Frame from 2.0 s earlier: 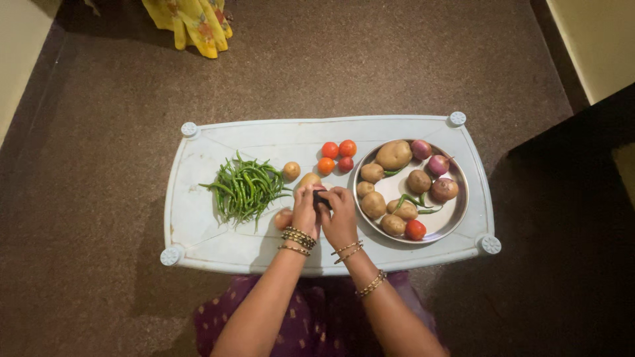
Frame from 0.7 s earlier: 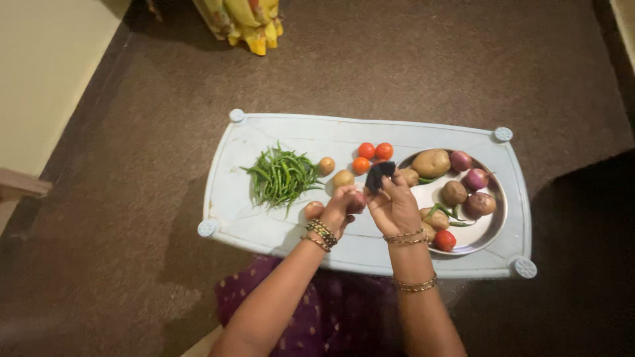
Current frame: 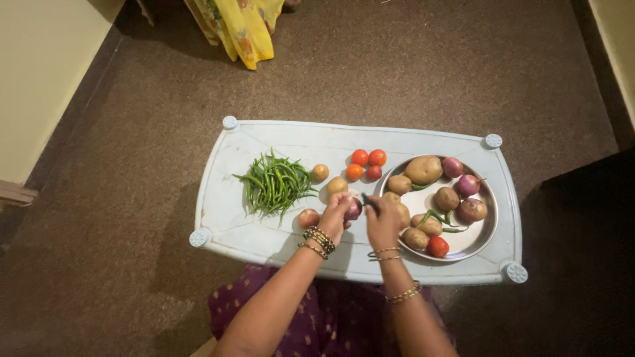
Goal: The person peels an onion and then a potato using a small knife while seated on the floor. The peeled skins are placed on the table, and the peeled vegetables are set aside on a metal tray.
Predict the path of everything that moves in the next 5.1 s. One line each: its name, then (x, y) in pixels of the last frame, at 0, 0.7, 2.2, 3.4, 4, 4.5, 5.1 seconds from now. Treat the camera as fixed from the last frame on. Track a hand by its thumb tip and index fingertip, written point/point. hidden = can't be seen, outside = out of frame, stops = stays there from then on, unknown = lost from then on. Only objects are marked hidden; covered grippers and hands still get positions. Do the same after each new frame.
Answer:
red onion: (351, 208) (346, 210) hidden (340, 211) (337, 191) (351, 208) (342, 193)
small black cloth: (369, 202) (354, 202) (349, 202) (346, 198) (349, 204) (355, 195) (337, 196)
left hand: (348, 198)/(350, 198) (345, 196)/(347, 196) (339, 194)/(341, 192) (340, 200)/(340, 194) (327, 185)/(332, 182) (349, 203)/(350, 191) (331, 184)/(339, 179)
right hand: (368, 208)/(369, 200) (354, 207)/(355, 199) (347, 207)/(348, 199) (351, 202)/(349, 195) (345, 207)/(349, 199) (360, 201)/(358, 195) (336, 209)/(334, 197)

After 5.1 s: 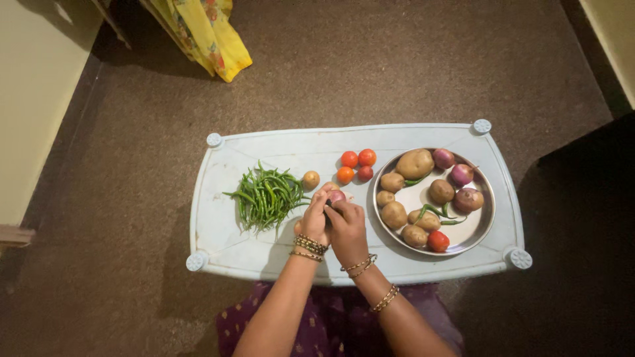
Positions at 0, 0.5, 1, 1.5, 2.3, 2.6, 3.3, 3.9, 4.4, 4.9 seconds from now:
red onion: (335, 199) (350, 207) (339, 206) (338, 206) (338, 207) (337, 208) (344, 209) (350, 210) (338, 201) (350, 210)
small black cloth: (329, 206) (358, 194) (344, 196) (334, 200) (370, 193) (360, 214) (331, 206) (358, 200) (353, 207) (358, 199)
left hand: (323, 192)/(331, 185) (349, 205)/(344, 189) (334, 192)/(337, 186) (325, 192)/(331, 189) (334, 197)/(335, 195) (333, 198)/(334, 197) (317, 191)/(338, 195) (351, 207)/(345, 194) (330, 192)/(333, 189) (346, 206)/(349, 195)
right hand: (329, 220)/(326, 207) (364, 198)/(360, 190) (349, 203)/(346, 194) (335, 212)/(337, 201) (377, 191)/(376, 181) (370, 213)/(362, 199) (333, 220)/(329, 209) (363, 197)/(360, 201) (353, 211)/(353, 198) (361, 199)/(356, 195)

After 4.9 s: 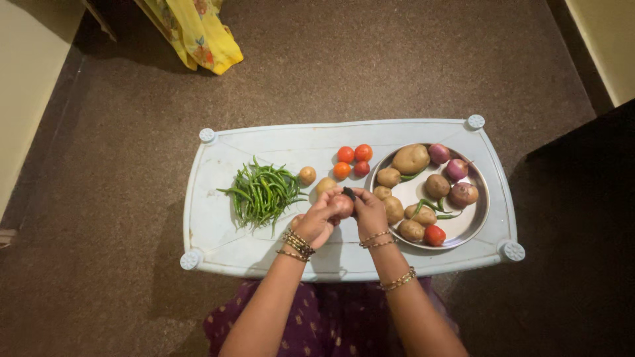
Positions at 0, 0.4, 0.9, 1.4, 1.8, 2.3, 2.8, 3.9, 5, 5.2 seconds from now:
red onion: (341, 205) (326, 194) (338, 203) (327, 193) (332, 198) (329, 198) (336, 202) (321, 197) (330, 199) (331, 201)
small black cloth: (349, 194) (325, 199) (343, 190) (334, 204) (345, 200) (338, 197) (355, 187) (374, 181) (360, 185) (366, 187)
left hand: (337, 202)/(340, 191) (314, 183)/(327, 180) (336, 196)/(337, 187) (318, 188)/(322, 183) (327, 192)/(330, 185) (322, 189)/(325, 186) (330, 195)/(331, 191) (307, 186)/(319, 185) (322, 190)/(326, 188) (324, 190)/(327, 188)
right hand: (352, 195)/(347, 191) (328, 210)/(325, 203) (350, 195)/(347, 189) (338, 206)/(340, 200) (346, 202)/(347, 195) (341, 199)/(340, 190) (352, 193)/(352, 182) (380, 182)/(378, 173) (364, 189)/(361, 178) (369, 186)/(368, 177)

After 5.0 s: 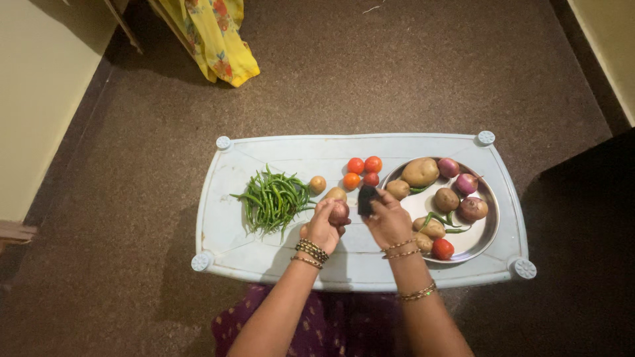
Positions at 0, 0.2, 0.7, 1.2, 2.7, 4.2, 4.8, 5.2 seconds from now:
small black cloth: (367, 199) (373, 201) hidden hidden (344, 210) (333, 214) (348, 209) (345, 210)
right hand: (371, 203)/(369, 192) (376, 201)/(375, 192) (604, 277)/outside (605, 271)/outside (348, 211)/(349, 206) (336, 216)/(335, 207) (349, 210)/(349, 207) (349, 213)/(348, 208)

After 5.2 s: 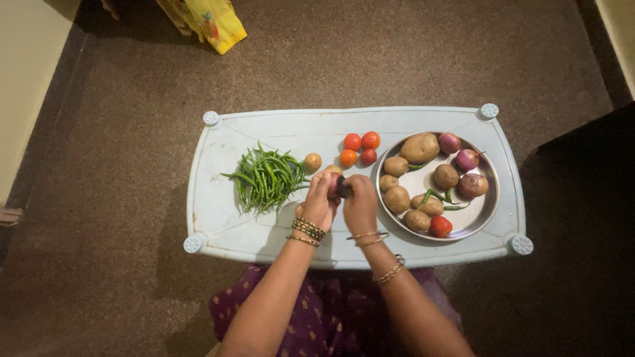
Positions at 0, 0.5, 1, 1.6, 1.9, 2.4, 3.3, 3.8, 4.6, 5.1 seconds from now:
red onion: (334, 185) (340, 195) hidden hidden hidden (338, 189) (276, 193) hidden hidden (301, 231)
small black cloth: (343, 186) (350, 182) (328, 189) (337, 188) (323, 189) (346, 188) (374, 182) (407, 186) (347, 202) (461, 180)
left hand: (326, 175)/(330, 174) (341, 188)/(342, 179) (315, 172)/(333, 176) (330, 181)/(333, 176) (305, 173)/(325, 177) (338, 183)/(330, 176) (278, 188)/(269, 180) (320, 224)/(309, 204) (325, 230)/(310, 207) (358, 185)/(343, 168)
right hand: (348, 190)/(347, 184) (354, 184)/(352, 180) (333, 196)/(332, 188) (344, 189)/(344, 183) (326, 194)/(326, 189) (351, 184)/(347, 181) (375, 189)/(377, 174) (407, 195)/(413, 180) (351, 207)/(350, 193) (459, 183)/(467, 166)

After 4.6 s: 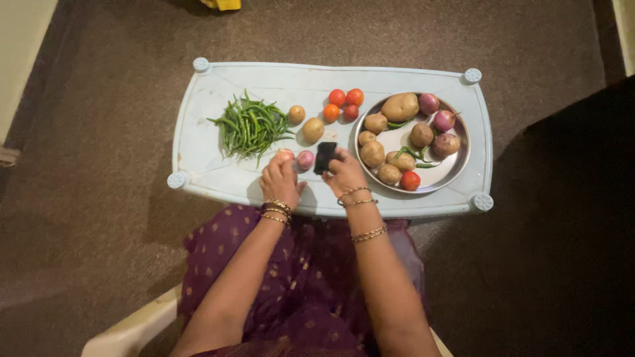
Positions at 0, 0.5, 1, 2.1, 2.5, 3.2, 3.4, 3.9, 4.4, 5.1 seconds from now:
small black cloth: (325, 158) (436, 146) (433, 139) (317, 136) (303, 129) (314, 125) (300, 136) (324, 136) (316, 129) (335, 135)
small brown potato: (375, 123) (375, 123) (379, 128) (313, 148) (313, 147) (314, 144) (309, 131) (321, 148) (319, 148) (308, 128)
left hand: (303, 184)/(290, 159) (337, 143)/(326, 127) (384, 142)/(377, 123) (311, 135)/(322, 135) (296, 129)/(315, 134) (312, 128)/(321, 129) (293, 124)/(312, 125) (323, 143)/(321, 135) (317, 132)/(323, 132) (295, 116)/(310, 118)
right hand: (328, 163)/(329, 150) (433, 148)/(443, 132) (429, 143)/(443, 136) (325, 146)/(321, 129) (303, 142)/(300, 130) (317, 135)/(320, 133) (302, 148)/(300, 140) (334, 135)/(332, 137) (322, 132)/(322, 130) (338, 129)/(334, 126)

